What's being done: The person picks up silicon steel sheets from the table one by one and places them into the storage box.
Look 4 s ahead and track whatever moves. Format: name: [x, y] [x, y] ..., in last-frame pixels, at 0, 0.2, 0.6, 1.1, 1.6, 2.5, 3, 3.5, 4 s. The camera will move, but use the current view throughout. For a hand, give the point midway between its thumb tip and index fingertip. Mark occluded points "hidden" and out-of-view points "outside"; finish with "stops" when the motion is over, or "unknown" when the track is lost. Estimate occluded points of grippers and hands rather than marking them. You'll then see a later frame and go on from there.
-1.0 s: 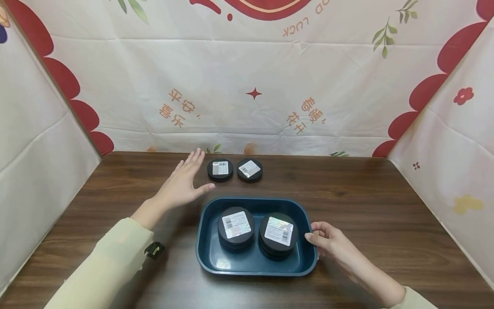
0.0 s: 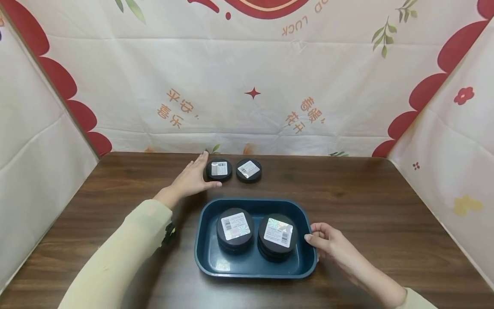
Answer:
black round disc with white label: [219, 170] [219, 170] [221, 170] [221, 169] [221, 170] [218, 177] [214, 180] stops
left hand: [221, 168] [224, 168] [227, 168] [225, 167] [225, 169] [225, 177] [221, 180] stops

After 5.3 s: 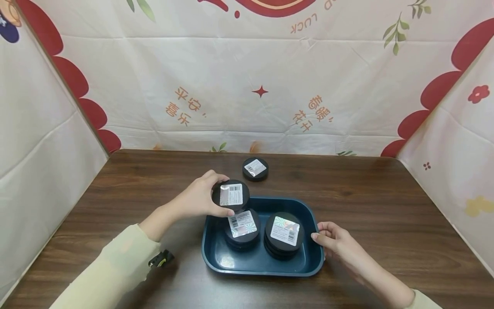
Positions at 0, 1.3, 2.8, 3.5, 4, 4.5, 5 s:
black round disc with white label: [231, 195] [241, 219] stops
left hand: [239, 196] [250, 219] [241, 172] [242, 167] unknown

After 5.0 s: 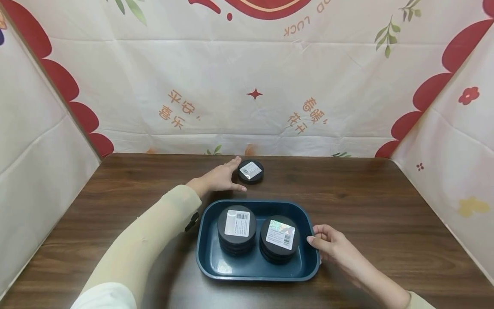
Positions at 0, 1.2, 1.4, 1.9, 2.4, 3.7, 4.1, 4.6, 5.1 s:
black round disc with white label: [250, 171] [252, 172] [252, 173] [251, 174] [248, 180] [269, 186] [277, 209] [281, 227] [284, 232]
left hand: [251, 174] [256, 173] [256, 172] [257, 174] [253, 181] [275, 187] [282, 208] [286, 225] [288, 230]

